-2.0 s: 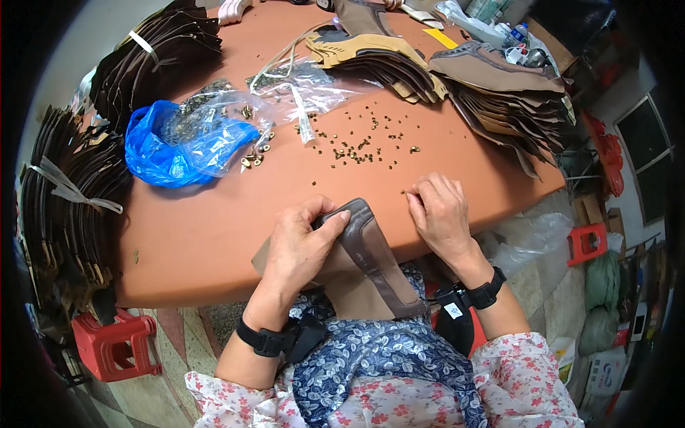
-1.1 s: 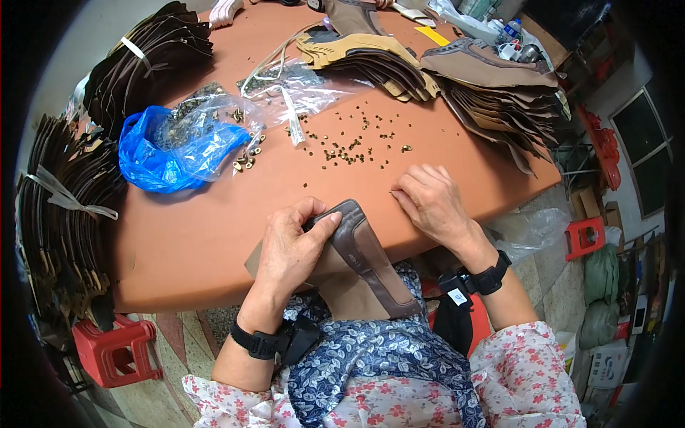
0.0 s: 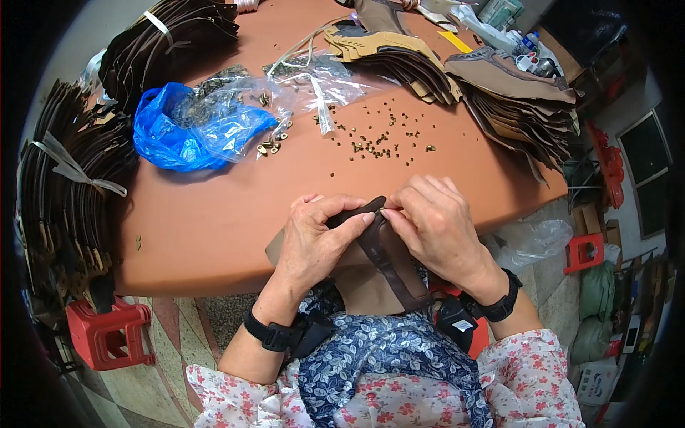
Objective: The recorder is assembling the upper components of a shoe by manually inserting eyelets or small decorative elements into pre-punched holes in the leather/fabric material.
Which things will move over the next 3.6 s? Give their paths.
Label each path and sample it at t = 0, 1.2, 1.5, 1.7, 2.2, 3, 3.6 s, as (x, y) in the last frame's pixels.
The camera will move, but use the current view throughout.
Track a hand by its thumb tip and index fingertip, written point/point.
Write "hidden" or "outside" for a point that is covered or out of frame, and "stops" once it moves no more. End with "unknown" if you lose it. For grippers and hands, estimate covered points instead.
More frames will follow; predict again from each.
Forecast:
small brass rivet: hidden hidden hidden hidden (417, 134) (422, 182) (420, 182)
left hand: (368, 222)/(363, 210) (367, 221)/(365, 215) (366, 221)/(364, 216) (360, 222)/(356, 215) (352, 225)/(343, 220) stops
right hand: (391, 214)/(399, 210) (377, 211)/(379, 209) (373, 211)/(375, 210) (378, 210)/(379, 210) (427, 133)/(426, 131) (434, 187)/(430, 185) (425, 185)/(428, 182)

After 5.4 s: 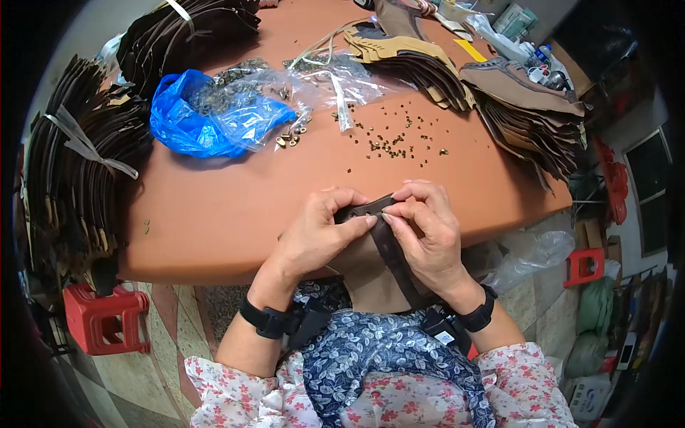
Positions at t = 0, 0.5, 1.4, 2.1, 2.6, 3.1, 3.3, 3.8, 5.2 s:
brown leather shoe upper: (375, 259) (377, 258) (375, 258) (383, 264) (392, 268) (410, 268) (412, 272) (398, 276) (513, 69)
left hand: (370, 221)/(371, 213) (371, 218)/(368, 213) (371, 221)/(365, 213) (368, 219)/(364, 210) (374, 215)/(373, 210) (369, 217)/(369, 210) (368, 216)/(368, 209) (362, 215)/(363, 210) (325, 223)/(321, 201)
right hand: (391, 216)/(394, 212) (393, 217)/(394, 211) (389, 214)/(394, 212) (394, 213)/(388, 203) (392, 210)/(386, 206) (395, 215)/(385, 204) (391, 211)/(380, 202) (405, 265)/(406, 235) (526, 108)/(523, 89)

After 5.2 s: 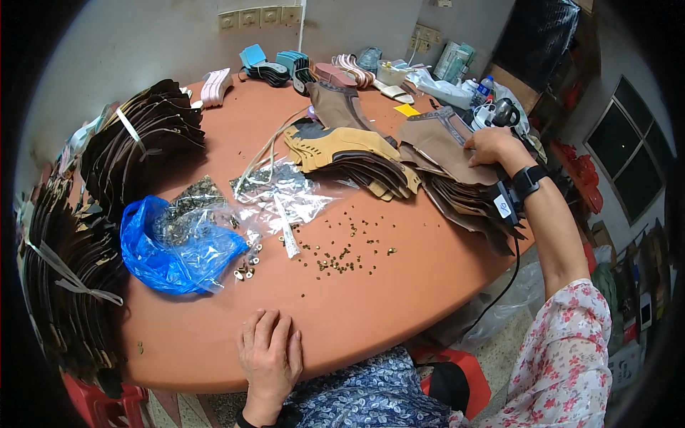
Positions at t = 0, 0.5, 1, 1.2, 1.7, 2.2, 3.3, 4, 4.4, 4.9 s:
brown shoe upper with tan lining: (348, 142) (348, 142) (348, 142) (348, 142) (342, 141) (406, 107) (360, 381) (363, 374) stops
left hand: (294, 337)/(286, 320) (295, 337)/(286, 321) (294, 337)/(285, 320) (296, 337)/(286, 320) (297, 337)/(287, 321) (296, 334)/(287, 318) (313, 343)/(308, 334) (313, 333)/(310, 332) stops
right hand: (473, 168)/(468, 147) (461, 178)/(453, 162) (474, 170)/(471, 164) (445, 171)/(448, 161) (379, 160)/(379, 151) (432, 111)/(431, 95) (386, 356)/(369, 345) (367, 251)/(366, 246) (367, 260)/(365, 253) (366, 250)/(366, 245)

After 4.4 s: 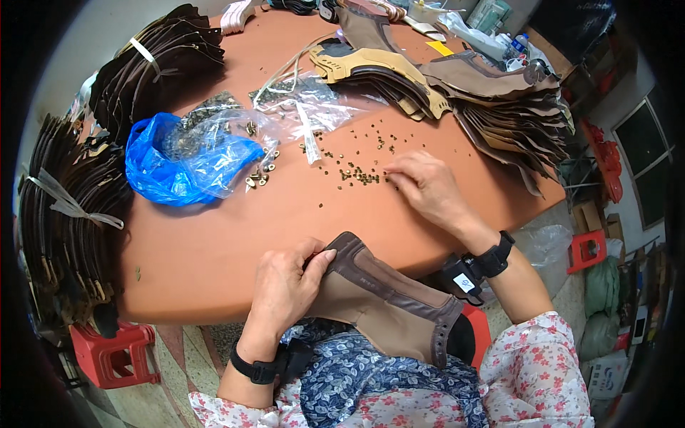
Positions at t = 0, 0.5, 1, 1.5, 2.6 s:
brown shoe upper with tan lining: (380, 305) (378, 302) (381, 300) (368, 301) (355, 303)
small brass rivet: (385, 171) (385, 163) (382, 166) (353, 237) (346, 234)
left hand: (328, 253)/(324, 253) (328, 252)/(324, 252) (331, 251)/(327, 252) (331, 247)/(337, 252) (333, 246)/(346, 242)
right hand: (393, 178)/(392, 170) (394, 167)/(393, 163) (389, 163)/(393, 163) (362, 238)/(367, 231) (356, 235)/(357, 232)

